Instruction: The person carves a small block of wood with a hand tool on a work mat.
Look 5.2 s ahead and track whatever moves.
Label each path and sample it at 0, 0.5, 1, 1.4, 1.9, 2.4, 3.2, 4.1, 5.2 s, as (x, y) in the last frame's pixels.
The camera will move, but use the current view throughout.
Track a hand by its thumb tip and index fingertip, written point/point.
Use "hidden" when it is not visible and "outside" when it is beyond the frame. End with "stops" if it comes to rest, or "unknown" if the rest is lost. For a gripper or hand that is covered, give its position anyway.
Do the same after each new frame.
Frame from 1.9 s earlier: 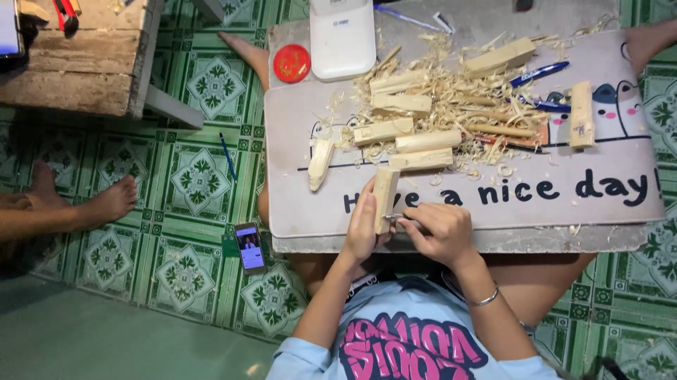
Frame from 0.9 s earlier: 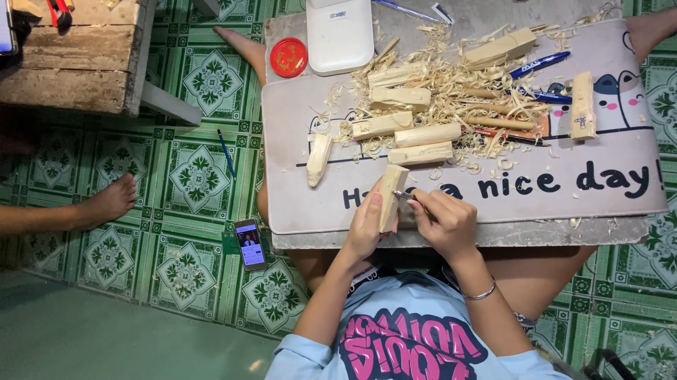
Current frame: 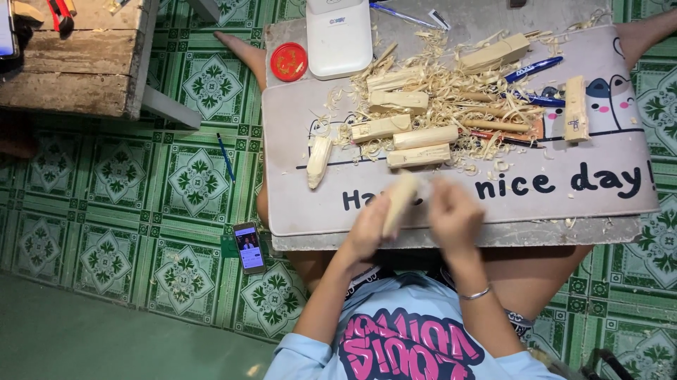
rectangular wood block with printed marks: (399, 205) (386, 195) (387, 197) (391, 200) (385, 198) (381, 195) (377, 194) (376, 194) (381, 198)
black-handled carving tool: (434, 194) (417, 217) (413, 222) (418, 216) (413, 229) (411, 225) (406, 218) (406, 213) (409, 212)
left hand: (385, 200)/(404, 179) (373, 197)/(385, 177) (372, 197)/(382, 171) (379, 200)/(391, 173) (371, 199)/(380, 171) (369, 197)/(376, 170) (364, 194)/(372, 168) (362, 194)/(374, 167) (366, 198)/(380, 172)
right hand: (433, 180)/(433, 178) (412, 215)/(411, 215) (407, 219)/(406, 217) (414, 210)/(412, 209) (407, 226)/(409, 224) (405, 223)/(406, 220) (397, 216)/(398, 213) (396, 208)/(397, 206) (402, 210)/(394, 219)

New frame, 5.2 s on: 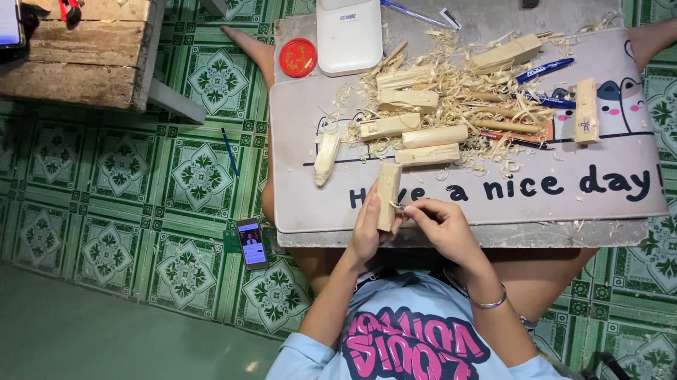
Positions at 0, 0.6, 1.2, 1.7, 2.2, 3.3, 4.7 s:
rectangular wood block with printed marks: (388, 196) (399, 200) (416, 206) (420, 208) (406, 199) (405, 198) (390, 201)
black-handled carving tool: (417, 211) (444, 196) (448, 206) (457, 202) (447, 196) (452, 200) (444, 208)
left hand: (373, 195)/(388, 170) (387, 202)/(395, 173) (405, 207)/(413, 180) (409, 209)/(422, 186) (390, 202)/(400, 175) (391, 199)/(403, 175) (399, 211)/(392, 180)
right hand: (409, 209)/(401, 218) (417, 226)/(428, 197) (423, 215)/(428, 213) (427, 211)/(434, 213) (418, 204)/(423, 208) (423, 209)/(425, 208) (430, 214)/(419, 206)

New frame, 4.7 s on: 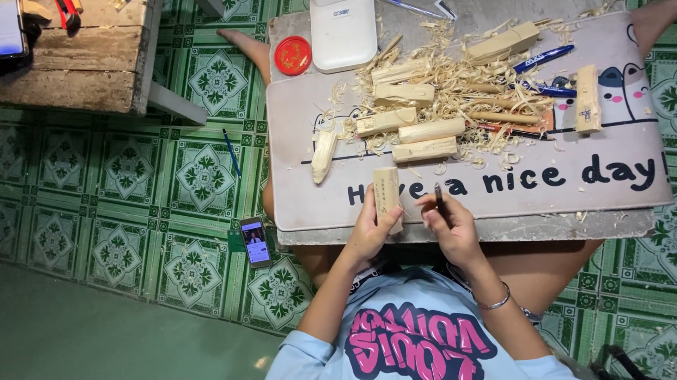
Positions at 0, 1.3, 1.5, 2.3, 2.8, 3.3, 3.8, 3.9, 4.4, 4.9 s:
rectangular wood block with printed marks: (387, 198) (380, 199) (378, 199) (374, 197) (374, 197) (372, 203) (377, 200) (377, 200) (383, 204) (385, 210)
black-handled carving tool: (441, 205) (406, 222) (405, 223) (401, 228) (401, 218) (397, 224) (402, 225) (402, 224) (408, 195) (434, 185)
left hand: (396, 209)/(389, 178) (368, 198)/(373, 163) (363, 193)/(367, 157) (361, 192)/(365, 157) (361, 197)/(365, 162) (362, 200)/(362, 166) (367, 199)/(367, 165) (365, 199)/(366, 165) (366, 201)/(371, 164) (372, 206)/(375, 171)
right hand: (428, 211)/(416, 204) (408, 220)/(403, 214) (405, 226)/(401, 218) (399, 228)/(397, 219) (399, 214)/(398, 205) (396, 224)/(394, 215) (400, 226)/(401, 221) (400, 225)/(401, 221) (404, 195)/(405, 191) (430, 186)/(427, 185)

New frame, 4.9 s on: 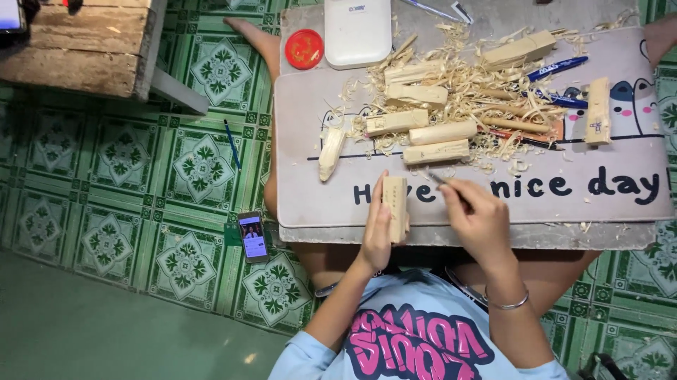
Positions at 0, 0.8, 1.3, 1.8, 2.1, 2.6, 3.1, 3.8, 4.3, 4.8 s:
rectangular wood block with printed marks: (395, 209) (392, 198) (385, 194) (385, 194) (385, 193) (387, 194) (391, 200) (408, 205) stops
black-handled carving tool: (446, 186) (424, 233) (416, 228) (412, 213) (412, 209) (412, 204) (445, 188) (431, 198) (434, 199) (477, 188)
left hand: (382, 204)/(386, 169) (377, 194)/(378, 159) (374, 193)/(372, 159) (371, 192)/(372, 160) (372, 191)/(373, 159) (371, 194)/(375, 157) (375, 199)/(380, 166) (397, 201)/(401, 163) (399, 203)/(407, 168) (398, 204)/(401, 167)
right hand: (442, 187)/(439, 185) (415, 232)/(414, 226) (410, 225)/(409, 220) (410, 213)/(408, 208) (409, 208)/(408, 203) (409, 202)/(408, 199) (439, 192)/(431, 195) (410, 209)/(413, 205) (413, 207)/(415, 207) (435, 188)/(442, 187)

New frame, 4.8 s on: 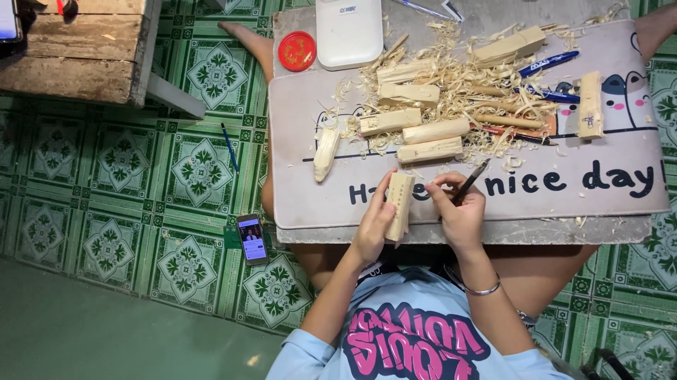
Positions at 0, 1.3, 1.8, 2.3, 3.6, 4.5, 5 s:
rectangular wood block with printed marks: (399, 206) (399, 207) (391, 203) (378, 194) stops
black-handled carving tool: (469, 185) (461, 188) (472, 183) (413, 215) (409, 220) (404, 214) (406, 200)
left hand: (390, 203)/(393, 166) (391, 204)/(403, 174) (385, 203)/(392, 172) (364, 190)/(382, 170) (364, 197)/(368, 166) (368, 198)/(370, 170) (369, 199)/(374, 170)
right hand: (427, 186)/(435, 184) (422, 190)/(426, 194) (444, 184)/(443, 185) (411, 216)/(410, 207) (408, 218)/(402, 208) (404, 210)/(400, 201) (402, 196)/(399, 186)

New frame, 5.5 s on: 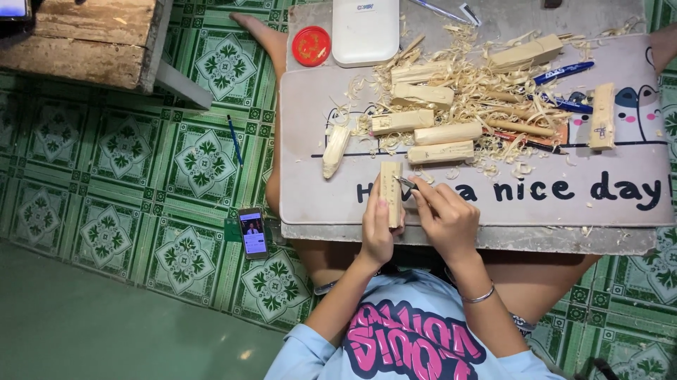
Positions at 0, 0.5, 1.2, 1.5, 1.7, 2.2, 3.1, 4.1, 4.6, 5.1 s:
rectangular wood block with printed marks: (391, 194) (398, 193) (418, 212) (420, 206) (421, 208) (417, 204) (381, 191) (355, 145) stops
black-handled carving tool: (416, 189) (424, 188) (469, 173) (450, 194) (460, 196) (451, 197) (480, 191) (505, 179) (474, 176) (453, 179)
rounded pale wood block: (447, 134) (447, 134) (447, 134) (447, 134) (447, 134) (447, 134) (447, 134) (451, 130) (418, 121) (404, 196)
left hand: (379, 199)/(384, 168) (390, 202)/(391, 169) (408, 217)/(407, 181) (413, 219)/(410, 180) (418, 220)/(416, 180) (410, 214)/(412, 176) (370, 189)/(388, 173) (446, 134)/(442, 124) (421, 143)/(409, 115) (394, 178)/(417, 159)
right hand: (415, 189)/(412, 178) (424, 189)/(422, 178) (463, 169)/(451, 166) (421, 201)/(442, 180) (429, 196)/(462, 179) (427, 191)/(437, 190) (460, 186)/(457, 193) (478, 174)/(476, 182) (462, 175)/(450, 187) (444, 177)/(438, 185)

